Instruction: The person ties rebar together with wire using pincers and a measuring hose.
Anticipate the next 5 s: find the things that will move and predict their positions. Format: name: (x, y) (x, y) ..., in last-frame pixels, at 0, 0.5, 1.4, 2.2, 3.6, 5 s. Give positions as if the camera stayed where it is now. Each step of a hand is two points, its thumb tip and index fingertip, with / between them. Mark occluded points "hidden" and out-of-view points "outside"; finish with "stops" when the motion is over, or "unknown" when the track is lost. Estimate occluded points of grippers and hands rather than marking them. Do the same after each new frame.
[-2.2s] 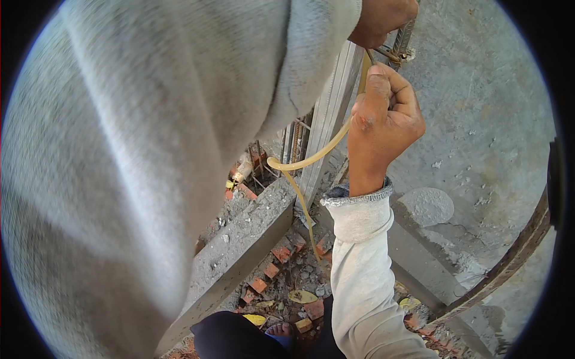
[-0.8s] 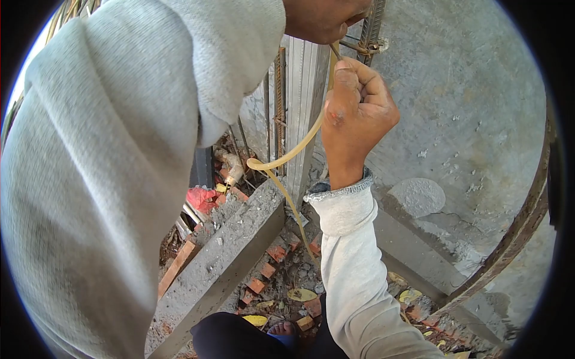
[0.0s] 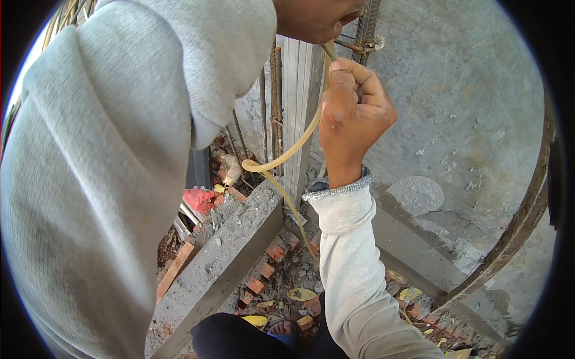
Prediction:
yellowish translucent level hose: (277, 162) (279, 160) (278, 160) (278, 156) hidden (286, 173)
left hand: (328, 14)/(312, 19) (334, 15)/(319, 18) (331, 14)/(321, 17) (334, 17)/(324, 19) unknown
right hand: (337, 67)/(333, 64) (339, 66)/(334, 63) (337, 70)/(331, 67) (338, 66)/(331, 64) (341, 63)/(336, 60) (342, 69)/(338, 75)

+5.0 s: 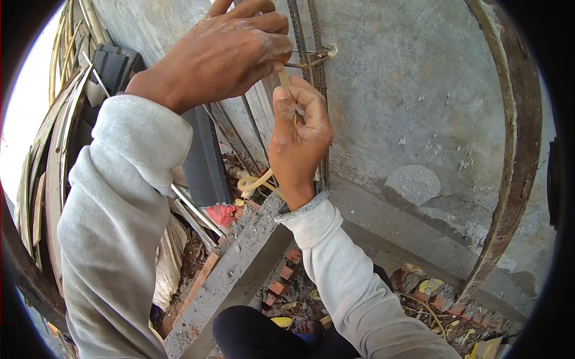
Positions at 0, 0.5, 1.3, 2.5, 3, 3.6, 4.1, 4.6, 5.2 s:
yellowish translucent level hose: (258, 182) (253, 250) (209, 265) (262, 272) (264, 274) (267, 272) (269, 270) (268, 269) (262, 267)
small metal nail: hidden (252, 163) hidden (281, 76) (287, 79) (283, 73) stops
left hand: (262, 70)/(279, 45) (144, 107)/(213, 131) (281, 249)/(302, 251) (213, 212)/(247, 208) (216, 213)/(250, 209) (219, 210)/(253, 208) (224, 211)/(256, 208) (225, 211)/(257, 207) (218, 211)/(250, 209)
right hand: (281, 93)/(287, 95) (261, 172)/(251, 168) (295, 178)/(287, 184) (285, 85)/(285, 79) (289, 90)/(287, 87) (289, 83)/(286, 78) stops

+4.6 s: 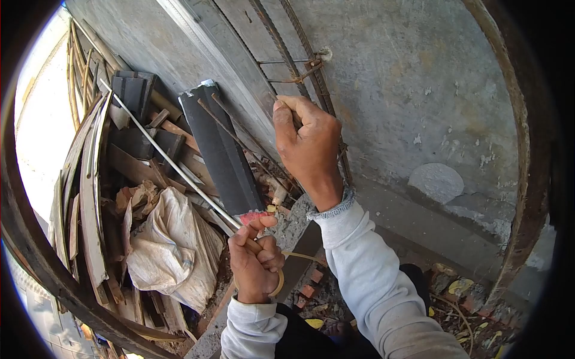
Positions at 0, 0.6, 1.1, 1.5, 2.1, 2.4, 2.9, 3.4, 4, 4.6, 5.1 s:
small metal nail: (273, 97) (273, 94) (265, 100) (267, 99) (270, 98) (268, 101) (266, 101) (268, 98) (266, 100) (258, 111) (264, 102)
right hand: (280, 104)/(277, 100) (279, 101)/(280, 96) (274, 106)/(273, 102) (271, 108)/(272, 103) (276, 109)/(276, 106) (275, 110)/(275, 105) (272, 109)/(272, 106) (272, 106)/(272, 100) (271, 109)/(271, 106) (264, 117)/(262, 112) (276, 106)/(275, 104)

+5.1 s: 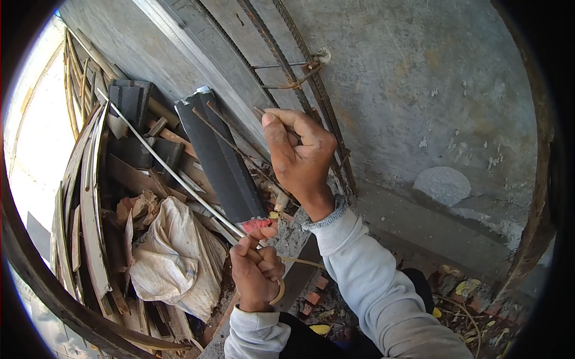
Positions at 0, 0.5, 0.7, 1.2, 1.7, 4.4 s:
yellowish translucent level hose: (282, 287) (284, 287) (283, 287) (301, 271) (219, 277) hidden
small metal nail: (260, 110) (270, 103) (269, 101) (297, 179) (387, 267) hidden
left hand: (240, 237)/(271, 232) (243, 236)/(274, 231) (242, 238)/(271, 233) (249, 226)/(281, 218) (312, 133)/(266, 108) unknown
right hand: (272, 115)/(271, 113) (275, 112)/(273, 110) (275, 110)/(274, 107) (311, 192)/(298, 185) (395, 279)/(390, 269) unknown

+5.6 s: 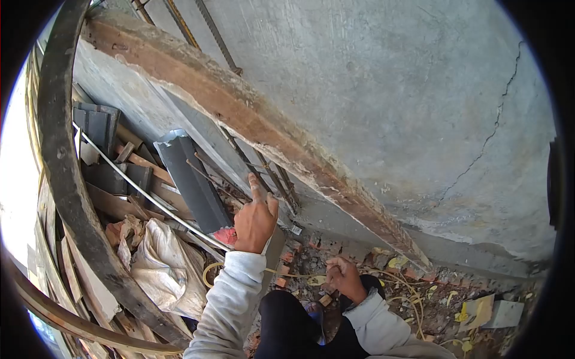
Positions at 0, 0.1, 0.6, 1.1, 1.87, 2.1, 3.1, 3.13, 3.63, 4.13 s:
yellowish translucent level hose: (280, 274) (284, 274) (305, 286) (318, 311) (304, 303) (298, 309) (297, 310) (297, 310) (291, 311) hidden
left hand: (271, 197)/(248, 179) (271, 197)/(249, 180) (273, 197)/(252, 196) (269, 203)/(246, 179) (266, 206)/(247, 177) (265, 206)/(246, 177) (266, 205)/(244, 179) (266, 205)/(244, 179) (267, 205)/(247, 189) unknown
right hand: (330, 267)/(327, 264) (334, 272)/(329, 271) (374, 338)/(368, 336) outside outside outside outside outside outside outside

